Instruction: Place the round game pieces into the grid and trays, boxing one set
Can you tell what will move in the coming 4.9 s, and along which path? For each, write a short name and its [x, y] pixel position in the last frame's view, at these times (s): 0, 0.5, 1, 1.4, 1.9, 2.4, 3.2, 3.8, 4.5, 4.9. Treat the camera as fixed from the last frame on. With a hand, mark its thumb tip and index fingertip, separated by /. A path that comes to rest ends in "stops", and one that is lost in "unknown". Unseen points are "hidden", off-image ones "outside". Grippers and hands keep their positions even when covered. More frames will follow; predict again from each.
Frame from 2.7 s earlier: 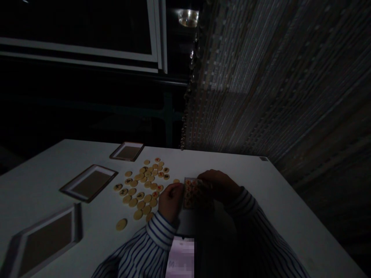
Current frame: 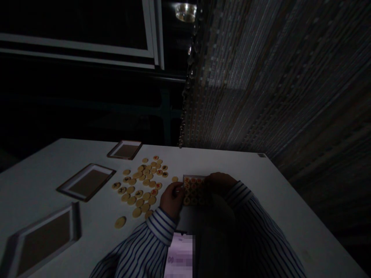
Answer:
left hand: [183, 189]/[183, 184] [184, 189]/[183, 185] [184, 189]/[183, 185] [183, 188]/[182, 184] [182, 186]/[180, 183] [168, 180]/[166, 178] [104, 175]/[107, 172] [116, 186]/[119, 179] stops
right hand: [208, 187]/[207, 186] [212, 184]/[209, 180] [214, 183]/[210, 180] [214, 177]/[211, 178] [215, 175]/[210, 172] [213, 172]/[209, 168] [183, 172]/[180, 169] [136, 185]/[134, 182] [138, 192]/[135, 190] [139, 190]/[135, 190]

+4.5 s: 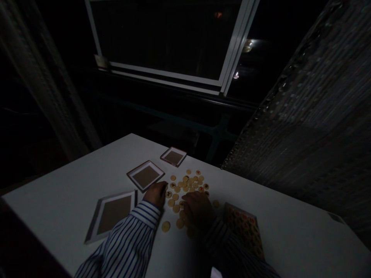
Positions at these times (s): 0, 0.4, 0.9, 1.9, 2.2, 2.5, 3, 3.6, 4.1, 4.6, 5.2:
round wooden game piece with dark character: hidden hidden [166, 182] [185, 189] [200, 195] [211, 199] [223, 199] [227, 206] [232, 214] stops
left hand: [166, 188]/[168, 184] [166, 187]/[167, 182] [167, 184]/[165, 177] [186, 193]/[183, 184] [201, 199]/[198, 189] [213, 203]/[210, 193] [224, 202]/[222, 192] [229, 209]/[227, 201] [233, 219]/[230, 209] [235, 224]/[233, 211] [236, 219]/[232, 212]
right hand: [186, 203]/[182, 200] [187, 203]/[183, 200] [188, 202]/[184, 200] [214, 201]/[208, 194] [234, 207]/[228, 199] [243, 210]/[238, 202] [247, 213]/[242, 205] [256, 211]/[251, 204] [247, 212]/[241, 207] [238, 218]/[233, 212] [241, 215]/[235, 212]

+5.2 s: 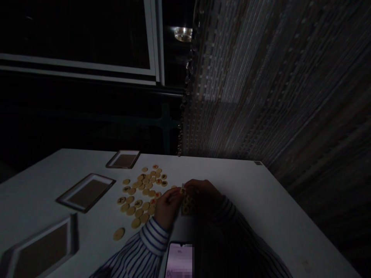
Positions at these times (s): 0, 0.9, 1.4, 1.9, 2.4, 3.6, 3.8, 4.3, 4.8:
round wooden game piece with dark character: [183, 191] [183, 191] [186, 191] [191, 187] [203, 184] hidden hidden hidden hidden
right hand: [188, 189]/[184, 189] [187, 195]/[183, 189] [185, 198]/[184, 191] [191, 194]/[189, 185] [203, 190]/[201, 183] [200, 193]/[201, 192] [200, 193]/[199, 191] [201, 193]/[202, 194] [201, 194]/[202, 195]

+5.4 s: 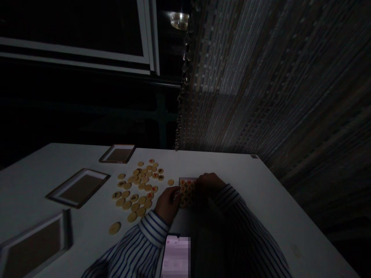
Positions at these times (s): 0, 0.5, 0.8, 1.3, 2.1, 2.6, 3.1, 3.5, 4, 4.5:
left hand: [179, 194]/[181, 189] [179, 194]/[181, 189] [179, 194]/[180, 188] [179, 194]/[180, 188] [178, 193]/[179, 187] [173, 190]/[173, 184] [136, 184]/[135, 178] [113, 185]/[113, 178] [117, 184]/[118, 177] [120, 186]/[122, 179]
right hand: [197, 188]/[198, 187] [198, 187]/[198, 186] [201, 184]/[199, 182] [203, 181]/[201, 181] [206, 179]/[202, 179] [209, 173]/[203, 170] [201, 170]/[196, 166] [183, 174]/[180, 170] [158, 181]/[157, 181] [146, 191]/[145, 189]

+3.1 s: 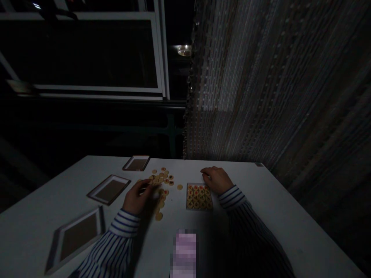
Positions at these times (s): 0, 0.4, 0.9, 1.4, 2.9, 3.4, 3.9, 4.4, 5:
round wooden game piece with dark character: hidden hidden hidden hidden [139, 183] [137, 182] [140, 182] [155, 182] [170, 180]
left hand: [153, 185]/[151, 181] [135, 186]/[135, 182] [137, 187]/[137, 181] [138, 189]/[140, 183] [141, 185]/[140, 180] [139, 185]/[136, 179] [142, 185]/[139, 179] [157, 186]/[154, 179] [171, 183]/[169, 176]
right hand: [204, 174]/[201, 172] [189, 177]/[187, 175] [169, 183]/[168, 183] [160, 192]/[159, 192] [160, 196]/[157, 195] [160, 196]/[158, 195] [163, 192]/[161, 191] [177, 186]/[174, 183] [190, 178]/[187, 175]

